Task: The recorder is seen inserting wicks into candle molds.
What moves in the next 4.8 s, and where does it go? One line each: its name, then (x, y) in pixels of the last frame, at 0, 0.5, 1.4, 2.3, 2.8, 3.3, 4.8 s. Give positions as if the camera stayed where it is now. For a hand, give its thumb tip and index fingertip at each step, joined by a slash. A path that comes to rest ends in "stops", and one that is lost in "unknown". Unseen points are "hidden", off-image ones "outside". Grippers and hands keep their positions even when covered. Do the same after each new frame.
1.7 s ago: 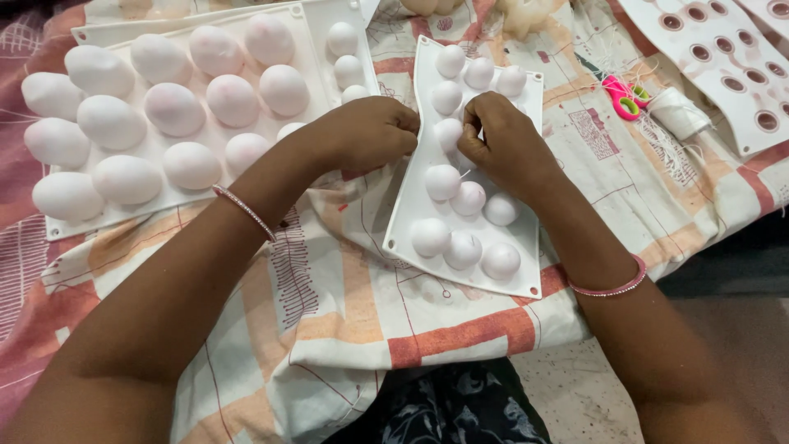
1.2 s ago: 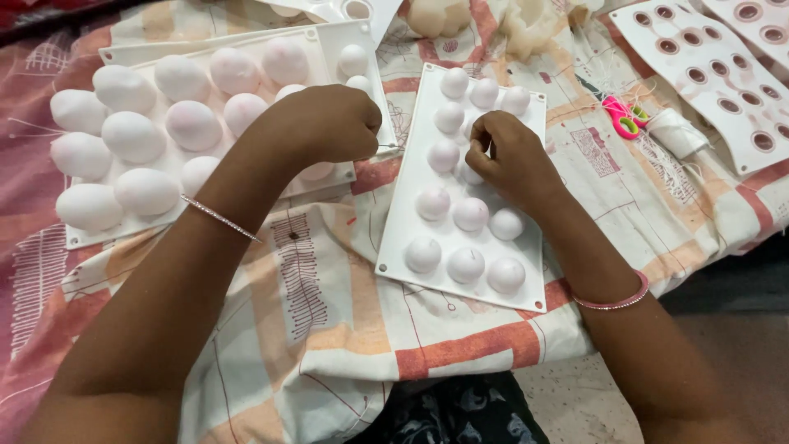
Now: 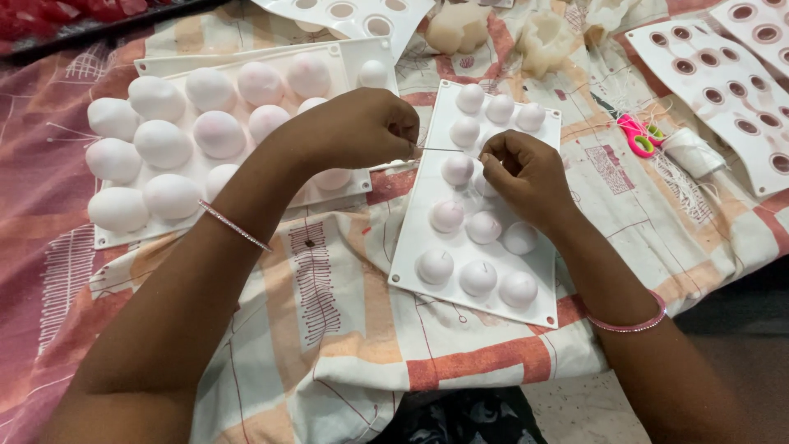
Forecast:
long metal needle: (436, 149) (436, 152) (442, 156) (440, 167) (439, 164) (440, 162) (485, 134)
short white wick: hidden hidden (476, 162) (468, 179) (469, 179) (473, 177) (469, 145)
left hand: (407, 155)/(399, 152) (406, 156)/(400, 152) (417, 163)/(403, 159) (418, 171)/(402, 163) (414, 167)/(398, 161) (416, 168)/(400, 160) (466, 153)/(452, 159)
right hand: (483, 160)/(485, 159) (481, 165)/(479, 154) (474, 168)/(471, 164) (472, 176)/(472, 171) (476, 177)/(476, 173) (481, 167)/(480, 165) (473, 159)/(470, 152)

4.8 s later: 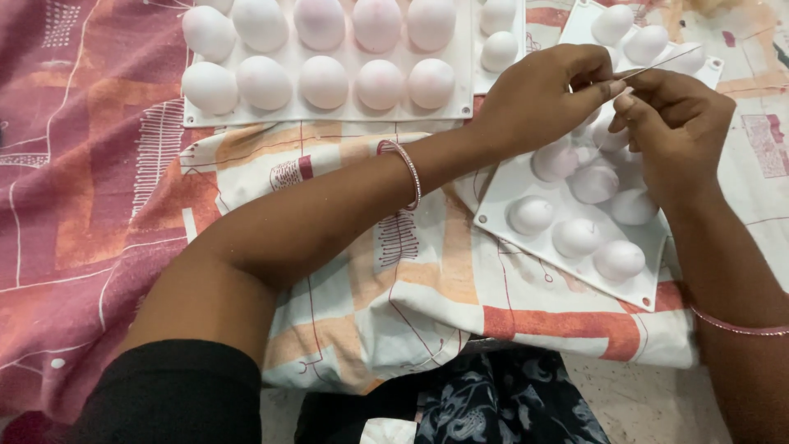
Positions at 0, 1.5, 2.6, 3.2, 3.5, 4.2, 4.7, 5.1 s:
long metal needle: (653, 65) (668, 73) (652, 79) (635, 74) (631, 77) (642, 75) (635, 71) (627, 72)
short white wick: (624, 76) (715, 56) (695, 61) (671, 53) (645, 82) (666, 79) (658, 71) (635, 77)
left hand: (620, 86)/(594, 92) (583, 135)/(584, 96) (583, 130)/(588, 100) (578, 120)/(578, 93) (577, 122)/(577, 97) (589, 121)/(577, 99) (589, 117)/(578, 98) (587, 113)/(577, 97)
right hand: (622, 96)/(618, 88) (666, 74)/(661, 76) (643, 86)/(641, 82) (623, 85)/(624, 92) (615, 86)/(620, 97) (635, 85)/(627, 90) (625, 84)/(618, 90) (616, 84)/(615, 88)

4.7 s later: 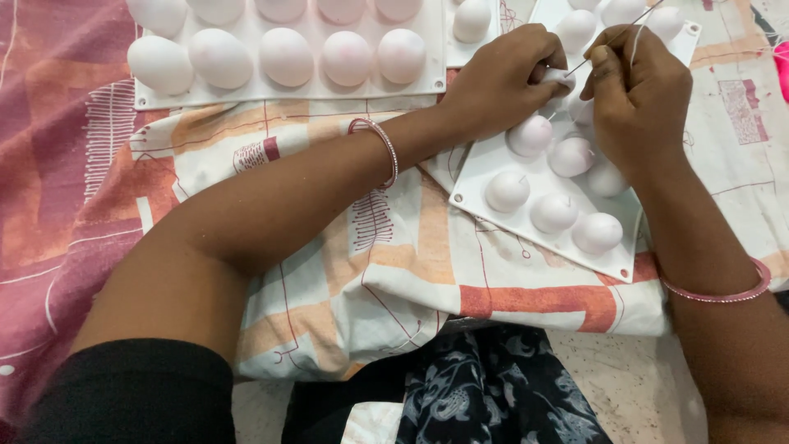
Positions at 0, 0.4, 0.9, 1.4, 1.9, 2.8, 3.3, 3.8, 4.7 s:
white silicone mold with small round cavities: (576, 128) (575, 128) (575, 128) (583, 120) (585, 121) (586, 122) (585, 121) (585, 120) (592, 119)
long metal needle: (614, 37) (605, 39) (605, 41) (585, 58) (611, 75) (628, 49) (619, 69) (614, 76) (603, 74)
short white wick: (637, 37) (614, 44) (613, 45) (591, 53) (606, 80) (630, 46) (632, 64) (622, 74) (635, 61)
left hand: (568, 89)/(556, 69) (566, 84)/(556, 68) (570, 87)/(559, 64) (573, 87)/(562, 64) (560, 63)/(529, 35) (530, 84)/(539, 70) (544, 106)/(528, 82) (546, 101)/(533, 77) (538, 94)/(537, 78)
right hand: (603, 51)/(596, 58) (594, 52)/(593, 57) (595, 57)/(593, 60) (584, 72)/(583, 64) (587, 77)/(595, 71) (608, 69)/(608, 74) (617, 76)/(611, 78) (603, 83)/(599, 74) (632, 58)/(623, 57)

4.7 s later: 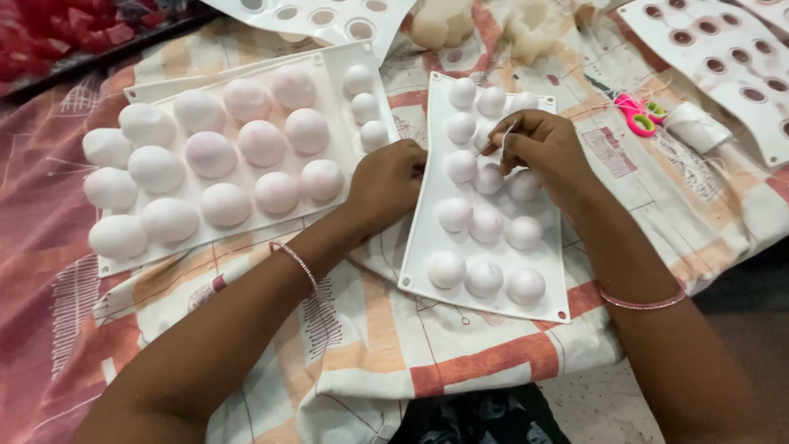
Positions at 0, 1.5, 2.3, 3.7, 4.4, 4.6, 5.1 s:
short white wick: (505, 138) (497, 144) (502, 140) (500, 147) (502, 141) (501, 147) (474, 159)
left hand: (438, 181)/(436, 168) (434, 178)/(430, 167) (433, 179)/(430, 166) (438, 180)/(435, 167) (438, 177)/(433, 166) (434, 175)/(438, 162) (413, 186)/(425, 175)
right hand: (502, 137)/(497, 137) (519, 121)/(511, 131) (488, 167)/(479, 154) (482, 161)/(477, 162) (476, 163)/(475, 156) (478, 171)/(472, 150) (490, 181)/(469, 162)

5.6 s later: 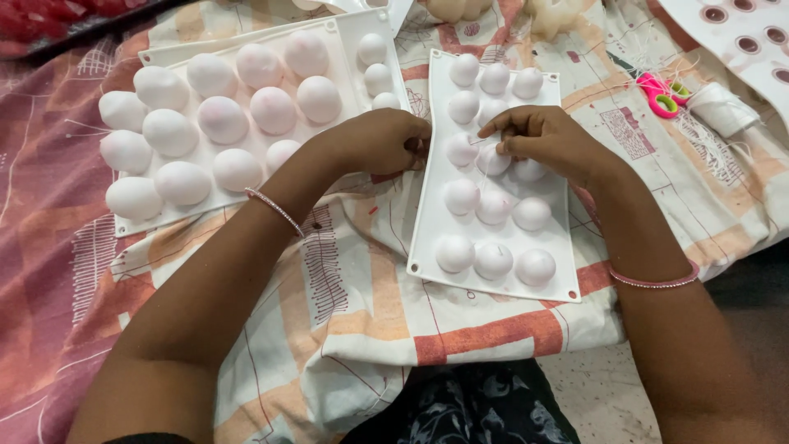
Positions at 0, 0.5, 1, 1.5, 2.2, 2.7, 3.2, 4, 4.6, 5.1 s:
long metal needle: hidden hidden hidden hidden hidden hidden hidden (402, 146) (328, 51) (255, 33)
left hand: (418, 166)/(419, 154) (398, 169)/(409, 159) (388, 169)/(402, 173) (383, 172)/(400, 177) (388, 179)/(397, 179) (386, 183)/(394, 181) (388, 198)/(388, 185) (357, 143)/(342, 132) (323, 17)/(314, 12) outside
right hand: (501, 153)/(483, 139) (502, 150)/(483, 140) (498, 146)/(484, 138) (492, 144)/(485, 142) (485, 147)/(480, 145) (484, 147)/(480, 144) (482, 149)/(479, 147) (494, 140)/(485, 139) stops

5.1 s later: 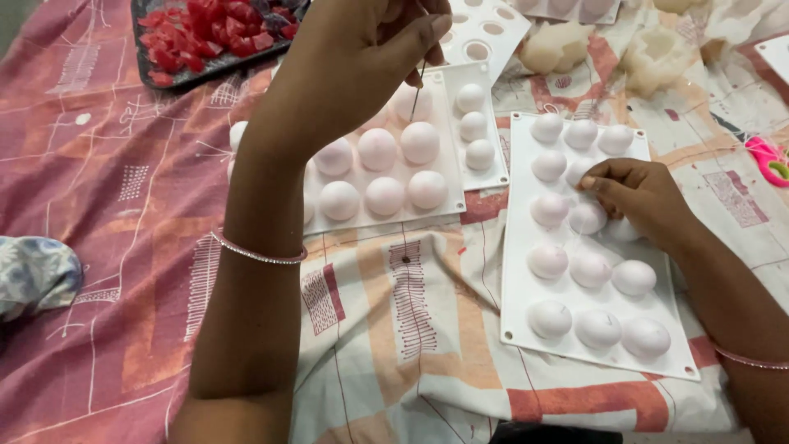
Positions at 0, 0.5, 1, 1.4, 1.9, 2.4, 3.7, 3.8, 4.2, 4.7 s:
white silicone mold with small round cavities: (588, 232) (588, 232) (588, 232) (588, 232) (588, 232) (608, 210) (549, 182) (553, 185) (576, 177) (586, 170)
long metal needle: (419, 81) (423, 48) (427, 9) (517, 109) (530, 177) (546, 188) hidden hidden (573, 155) hidden
left hand: (440, 24)/(437, 27) outside outside (513, 102)/(519, 110) (549, 187)/(522, 196) (555, 192)/(536, 202) (569, 159)/(559, 154) (575, 151)/(566, 145) (590, 159)/(575, 157) (568, 149)/(558, 166)
right hand: (592, 182)/(583, 185) (611, 175)/(597, 185) (623, 172)/(609, 182) (606, 185)/(595, 186) (598, 190)/(588, 193) (613, 184)/(600, 194) (617, 125)/(620, 135) (645, 125)/(641, 140) (756, 178)/(758, 188) (767, 114)/(756, 108)

